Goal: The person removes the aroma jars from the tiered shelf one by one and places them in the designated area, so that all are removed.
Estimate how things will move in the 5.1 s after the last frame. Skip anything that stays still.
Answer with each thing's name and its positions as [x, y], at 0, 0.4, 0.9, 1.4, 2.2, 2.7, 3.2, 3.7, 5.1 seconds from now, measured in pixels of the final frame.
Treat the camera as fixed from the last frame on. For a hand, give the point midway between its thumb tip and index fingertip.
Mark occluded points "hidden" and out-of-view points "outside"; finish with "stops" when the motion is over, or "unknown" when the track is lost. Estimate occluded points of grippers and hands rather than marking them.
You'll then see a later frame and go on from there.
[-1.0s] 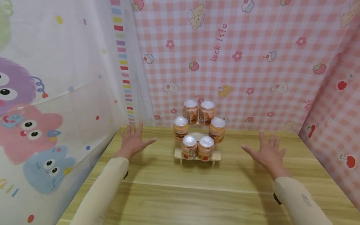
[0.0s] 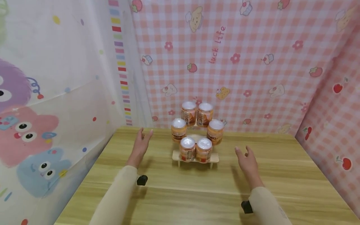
orange aroma jar with silver lid: [188, 112] [188, 112] [188, 112] [188, 112] [188, 112] [189, 114] [184, 103] [160, 101] [174, 170]
left hand: [148, 127] [153, 126] [160, 120] [164, 114] [181, 105] [188, 106] [183, 97] [161, 95] [173, 163]
right hand: [238, 145] [225, 151] [215, 155] stops

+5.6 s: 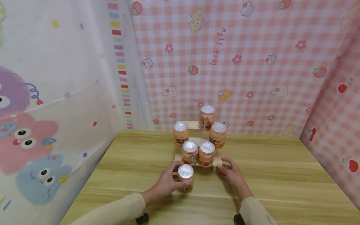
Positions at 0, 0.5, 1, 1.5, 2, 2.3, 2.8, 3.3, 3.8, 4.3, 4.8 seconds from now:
orange aroma jar with silver lid: [207, 117] [207, 117] [207, 117] [207, 117] [207, 117] [207, 117] [207, 116] [205, 109] [195, 103] [175, 113] [162, 138]
left hand: [186, 171] [181, 164] [183, 155] [193, 134] [203, 112] [206, 107] [207, 109] [205, 103] [194, 95] [175, 107] [163, 132]

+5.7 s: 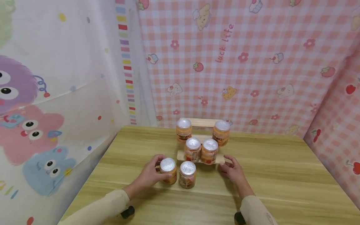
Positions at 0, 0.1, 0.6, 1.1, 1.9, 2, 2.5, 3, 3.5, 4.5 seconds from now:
orange aroma jar with silver lid: [184, 130] [184, 130] [184, 130] [185, 130] [175, 128] [171, 129] [155, 144] [153, 162] [154, 168] [157, 170]
left hand: [169, 164] [170, 164] [171, 142] [183, 125] [175, 123] [170, 125] [155, 139] [153, 157] [155, 161] [163, 125]

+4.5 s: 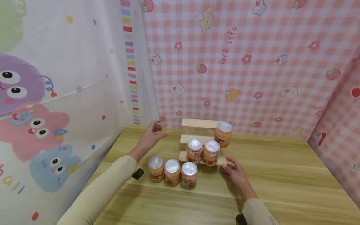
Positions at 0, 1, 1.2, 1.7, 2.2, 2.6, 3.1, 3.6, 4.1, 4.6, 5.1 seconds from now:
orange aroma jar with silver lid: [223, 134] [223, 134] [223, 134] [224, 134] [228, 133] [246, 141] [231, 176] [208, 177] stops
left hand: [165, 126] [183, 118] [184, 120] stops
right hand: [222, 159] [237, 128] [231, 125] [222, 127] [227, 127] [243, 135] [228, 168] [206, 171] [216, 159] [211, 145] [211, 146]

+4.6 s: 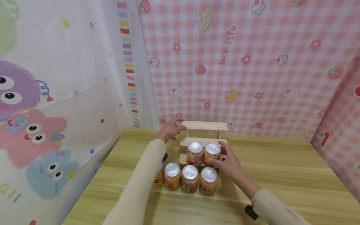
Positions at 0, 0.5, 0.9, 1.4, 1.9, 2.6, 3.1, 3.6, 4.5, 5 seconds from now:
orange aroma jar with silver lid: [212, 154] [213, 155] [221, 155] [230, 162] [230, 175] [227, 181] stops
orange aroma jar with silver lid: [195, 153] [195, 153] [195, 153] [195, 153] [195, 153] [195, 153] [195, 153] [195, 153] [205, 149] [224, 145]
right hand: [212, 148] [211, 149] [219, 149] [229, 156] [228, 168] [225, 166] [206, 148] [193, 146] [204, 143] [222, 138]

